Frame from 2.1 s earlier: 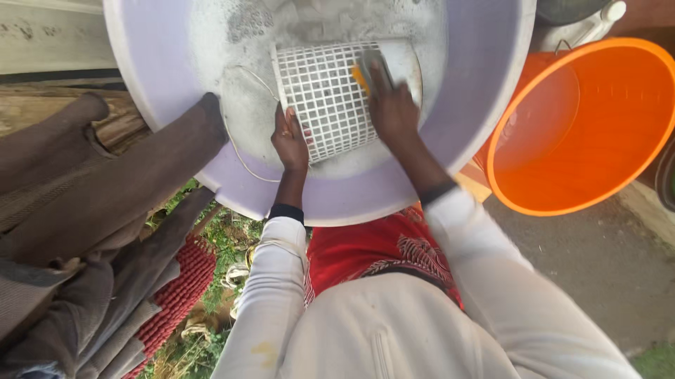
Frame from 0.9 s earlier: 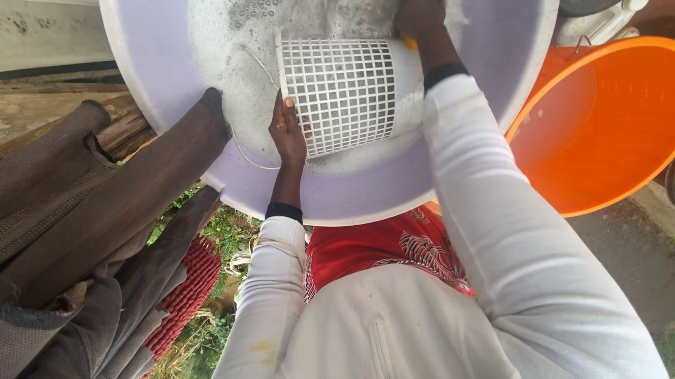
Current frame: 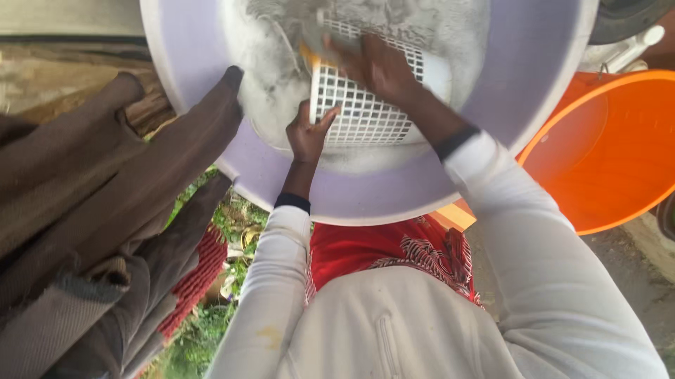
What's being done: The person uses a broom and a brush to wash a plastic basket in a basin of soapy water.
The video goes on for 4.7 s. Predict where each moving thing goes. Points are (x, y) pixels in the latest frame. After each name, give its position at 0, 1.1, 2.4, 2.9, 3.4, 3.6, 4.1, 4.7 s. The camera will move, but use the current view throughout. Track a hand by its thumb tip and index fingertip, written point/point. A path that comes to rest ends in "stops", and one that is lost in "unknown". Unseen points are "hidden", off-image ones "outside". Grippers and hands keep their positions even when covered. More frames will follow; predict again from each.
grey scrub brush with yellow bristles: (325, 48) (320, 41) (349, 71) (344, 109) (330, 74) (430, 58) (420, 64) (394, 51)
left hand: (337, 111)/(315, 105) (333, 119)/(314, 119) (340, 128)/(320, 120) (315, 115)/(317, 114) (308, 70)/(312, 75) (317, 82)/(319, 88) (313, 81)/(320, 91) (312, 90)/(322, 96)
right hand: (341, 85)/(338, 52) (328, 65)/(328, 37) (354, 86)/(354, 80) (357, 113)/(366, 97) (348, 96)/(351, 72) (423, 72)/(427, 46) (406, 75)/(413, 49) (390, 56)/(394, 29)

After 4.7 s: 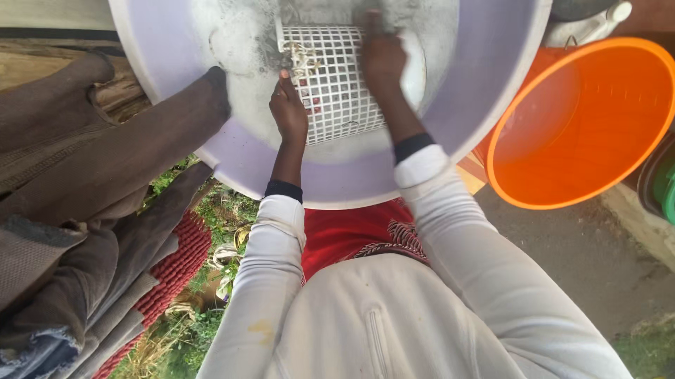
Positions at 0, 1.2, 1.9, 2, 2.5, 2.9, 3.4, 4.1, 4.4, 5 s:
white plastic lattice basket: (348, 82) (352, 65) (352, 70) (357, 67) (352, 72) (348, 61) (340, 58) stops
grey scrub brush with yellow bristles: (372, 35) (351, 73) (413, 40) (418, 38) (409, 42) (365, 52) stops
small scrap of debris: hidden hidden hidden hidden (308, 82) hidden hidden hidden (226, 78) (222, 116)
left hand: (286, 74)/(297, 81) (293, 95)/(299, 83) (328, 101)/(316, 88) (335, 103)/(323, 87) (304, 84)/(300, 89) (299, 80)/(297, 79) (295, 67)/(303, 56) (251, 67)/(250, 61) (239, 80)/(239, 75) (228, 107)/(236, 104)
right hand: (368, 40)/(372, 11) (359, 95)/(355, 65) (405, 64)/(424, 29) (405, 64)/(424, 28) (399, 67)/(418, 32) (359, 80)/(372, 41) (362, 75)/(378, 35) (360, 77)/(375, 37) (360, 74)/(375, 35) (363, 72)/(373, 34)

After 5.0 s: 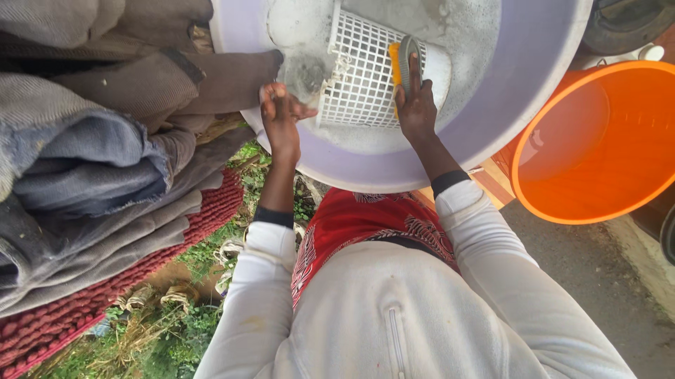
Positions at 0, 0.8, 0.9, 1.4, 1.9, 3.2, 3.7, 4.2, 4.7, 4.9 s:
grey scrub brush with yellow bristles: (406, 66) (406, 63) (409, 63) (430, 109) (443, 102) (448, 98) (439, 92) (442, 101) (435, 88) (449, 110)
small scrap of debris: (273, 95) (263, 125) (271, 134) (241, 219) hidden hidden hidden hidden hidden hidden
left hand: (281, 88)/(287, 88) (265, 150)/(272, 144) (271, 154)/(271, 143) (252, 212)/(245, 212) (235, 235)/(234, 242) (250, 196)/(255, 192) (361, 164)/(366, 159) (182, 173)/(183, 173) (257, 191)/(259, 192) (365, 201)/(366, 202)
right hand: (401, 87)/(417, 54) (400, 85)/(416, 53) (403, 88)/(419, 56) (426, 116)/(445, 90) (437, 103)/(456, 77) (443, 97)/(463, 71) (433, 87)/(458, 63) (421, 81)/(454, 53) (424, 80)/(451, 49) (436, 108)/(448, 96)

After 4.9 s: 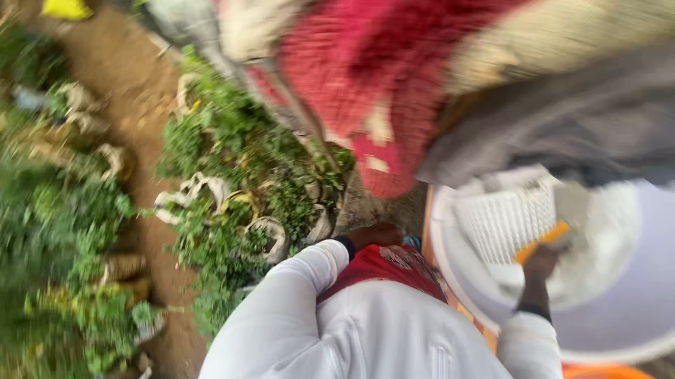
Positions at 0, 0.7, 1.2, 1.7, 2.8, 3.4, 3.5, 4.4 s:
white plastic lattice basket: (508, 223) (463, 211) (508, 224) (497, 212) (508, 211) (519, 220) (523, 218) (514, 222)
grey scrub brush with yellow bristles: (545, 242) (514, 248) (524, 223) (534, 228) (513, 207) (542, 241) (514, 227) (558, 242)
left hand: (405, 244)/(401, 241) (469, 152)/(449, 142) (498, 171)/(479, 170) (510, 161)/(491, 149) (510, 160)/(497, 145) (507, 171)/(495, 164) (506, 171)/(495, 166) (464, 194)/(457, 184)
right hand: (538, 231)/(554, 230) (498, 248)/(516, 233) (519, 220)/(533, 211) (515, 220)/(535, 213) (505, 223)/(522, 220) (522, 239)/(551, 241) (506, 237)/(537, 239) (531, 240)/(567, 243)

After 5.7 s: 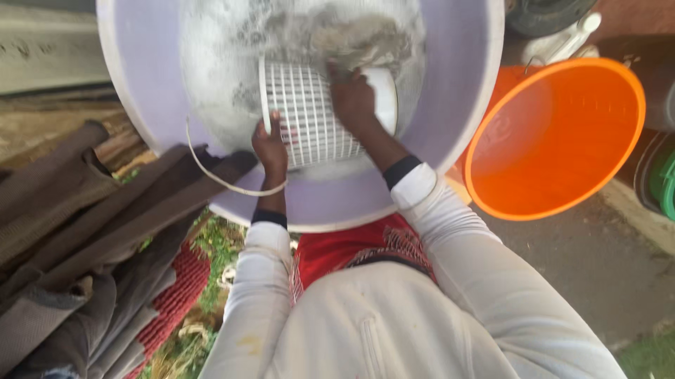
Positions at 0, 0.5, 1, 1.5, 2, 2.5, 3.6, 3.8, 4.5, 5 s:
white plastic lattice basket: (325, 111) (291, 110) (282, 109) (272, 102) (271, 105) (269, 115) (278, 94) (279, 95) (281, 98) (282, 104)
grey scrub brush with yellow bristles: (337, 77) (429, 105) (377, 102) (367, 101) (365, 104) (326, 77) (373, 131) (334, 103) (338, 100) (345, 116)
left hand: (275, 113)/(280, 115) (216, 116)/(226, 119) (200, 119)/(211, 121) (193, 129)/(200, 126) (193, 131)/(203, 132) (192, 133)/(196, 128) (196, 125)/(205, 127) (200, 122)/(209, 125) (204, 121)/(209, 121) (205, 117)/(211, 118)
right hand: (341, 85)/(339, 64) (432, 110)/(446, 80) (368, 82)/(378, 53) (362, 87)/(371, 60) (363, 88)/(371, 62) (339, 80)/(339, 46) (372, 132)/(382, 104) (334, 130)/(341, 96) (340, 132)/(345, 96) (345, 139)/(352, 105)

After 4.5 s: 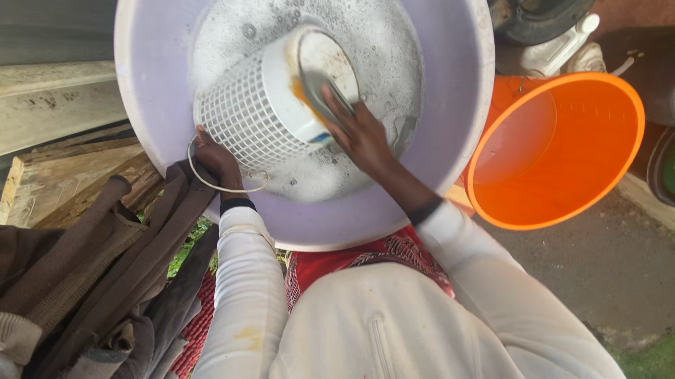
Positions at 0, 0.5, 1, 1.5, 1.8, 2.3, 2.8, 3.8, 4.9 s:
white plastic lattice basket: (274, 103) (275, 109) (279, 109) (275, 100) (268, 101) (266, 101) (274, 97) (275, 96) (279, 88)
grey scrub brush with yellow bristles: (321, 98) (329, 113) (333, 113) (371, 121) (323, 45) (314, 41) (348, 40) (355, 55) (359, 113)
right hand: (326, 129)/(325, 93) (332, 136)/(334, 101) (337, 131)/(328, 104) (371, 122)/(379, 96) (328, 69)/(333, 35) (321, 59)/(326, 25) (338, 48)/(344, 18) (351, 51)/(354, 18) (362, 130)/(374, 98)

